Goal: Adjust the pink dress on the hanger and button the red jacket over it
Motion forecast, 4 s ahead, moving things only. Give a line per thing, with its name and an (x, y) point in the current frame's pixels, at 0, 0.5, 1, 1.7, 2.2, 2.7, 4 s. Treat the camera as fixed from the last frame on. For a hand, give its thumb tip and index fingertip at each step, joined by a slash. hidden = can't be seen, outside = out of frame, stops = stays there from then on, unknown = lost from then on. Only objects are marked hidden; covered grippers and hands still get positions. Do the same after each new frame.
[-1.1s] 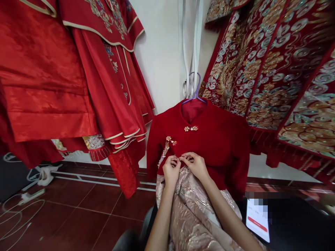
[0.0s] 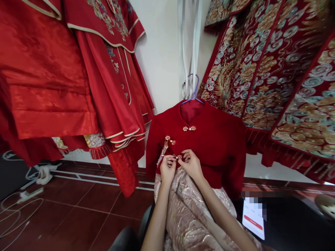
red velvet jacket: (197, 141) (197, 141) (197, 141) (197, 141) (197, 140) (199, 140) (204, 139)
left hand: (176, 160)/(174, 157) (176, 160)/(176, 157) (177, 160)/(176, 159) (172, 158)/(174, 159) (169, 142)/(170, 140) (171, 139)/(171, 139) (192, 126)/(190, 125)
right hand: (180, 158)/(182, 154) (186, 157)/(184, 155) (183, 157)/(180, 156) (184, 157)/(181, 158) (184, 156)/(186, 162) (184, 156)/(186, 162) (187, 157)/(188, 163)

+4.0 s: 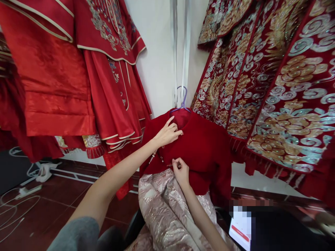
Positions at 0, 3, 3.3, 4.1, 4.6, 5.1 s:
red velvet jacket: (189, 145) (200, 173) stops
pink brocade dress: (170, 209) (176, 192) (175, 191) (176, 188) (175, 185) (174, 186)
left hand: (179, 133)/(177, 131) (151, 137)/(150, 139) (150, 140)/(150, 142) (159, 126)/(162, 127) (158, 127)/(159, 129) (157, 128)/(158, 130)

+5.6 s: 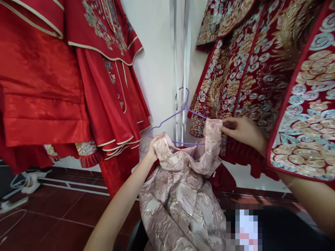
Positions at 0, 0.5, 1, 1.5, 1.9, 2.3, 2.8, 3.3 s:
left hand: (162, 136)/(165, 138) (159, 134)/(161, 134) (150, 134)/(151, 135) (143, 137)/(144, 137) (144, 137)/(145, 137) (148, 134)/(148, 134) (160, 122)/(162, 124) (147, 142)/(142, 136)
right hand: (220, 128)/(217, 126) (215, 132)/(213, 127) (210, 125)/(207, 122) (213, 119)/(210, 120) (211, 118)/(209, 119) (211, 118)/(209, 119) (200, 118)/(201, 119) (237, 159)/(237, 161)

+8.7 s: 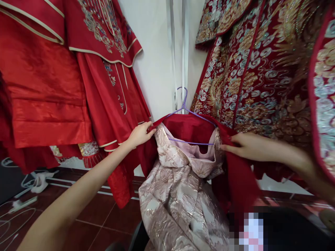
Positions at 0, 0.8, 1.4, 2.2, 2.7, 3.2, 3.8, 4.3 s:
red velvet jacket: (193, 131) (200, 143) (199, 156) (195, 157) (194, 160) (196, 162) stops
left hand: (155, 130)/(153, 130) (175, 137)/(172, 130) (178, 139)/(179, 136) (176, 141)/(179, 138) (176, 141)/(179, 137) (178, 140)/(179, 136) (183, 141)/(181, 139) (179, 141)/(180, 137)
right hand: (221, 146)/(233, 154) (196, 144)/(200, 137) (188, 143)/(184, 136) (183, 137)/(180, 133) (181, 137)/(178, 134) stops

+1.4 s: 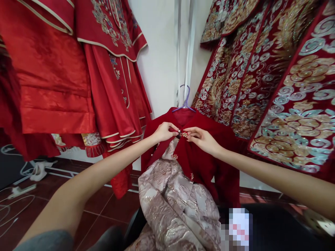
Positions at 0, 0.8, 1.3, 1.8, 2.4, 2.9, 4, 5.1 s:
red velvet jacket: (196, 151) (193, 151) (192, 154) (193, 156) (194, 158) (193, 157) (194, 153) (192, 142)
left hand: (178, 134)/(179, 131) (176, 135)/(179, 133) (176, 136)/(179, 132) (178, 135)/(179, 132) (182, 136)/(181, 134) (179, 136)/(180, 133) (181, 136)/(182, 133) (171, 148)/(177, 144)
right hand: (187, 138)/(184, 131) (183, 132)/(180, 128) (181, 133)/(179, 130) (181, 133)/(178, 130) (183, 134)/(179, 130) (182, 135)/(180, 131) (182, 134)/(182, 128) (176, 157)/(179, 157)

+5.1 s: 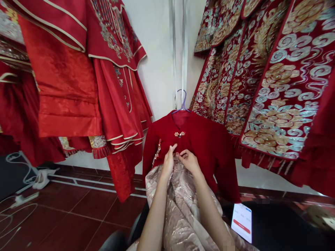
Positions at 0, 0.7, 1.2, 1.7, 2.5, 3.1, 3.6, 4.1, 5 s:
left hand: (172, 147)/(177, 144) (170, 144)/(179, 153) (161, 150)/(158, 141) (162, 147)/(161, 143) (163, 145)/(162, 142) (164, 143)/(163, 141) (163, 145)/(164, 142) (156, 159)/(154, 155) (164, 164)/(161, 159)
right hand: (177, 156)/(180, 156) (179, 156)/(182, 158) (182, 156)/(185, 153) (186, 148)/(189, 146) (168, 145)/(165, 141) (165, 142)/(163, 140) (165, 142)/(164, 141) (183, 155)/(183, 156) (165, 158)/(163, 157)

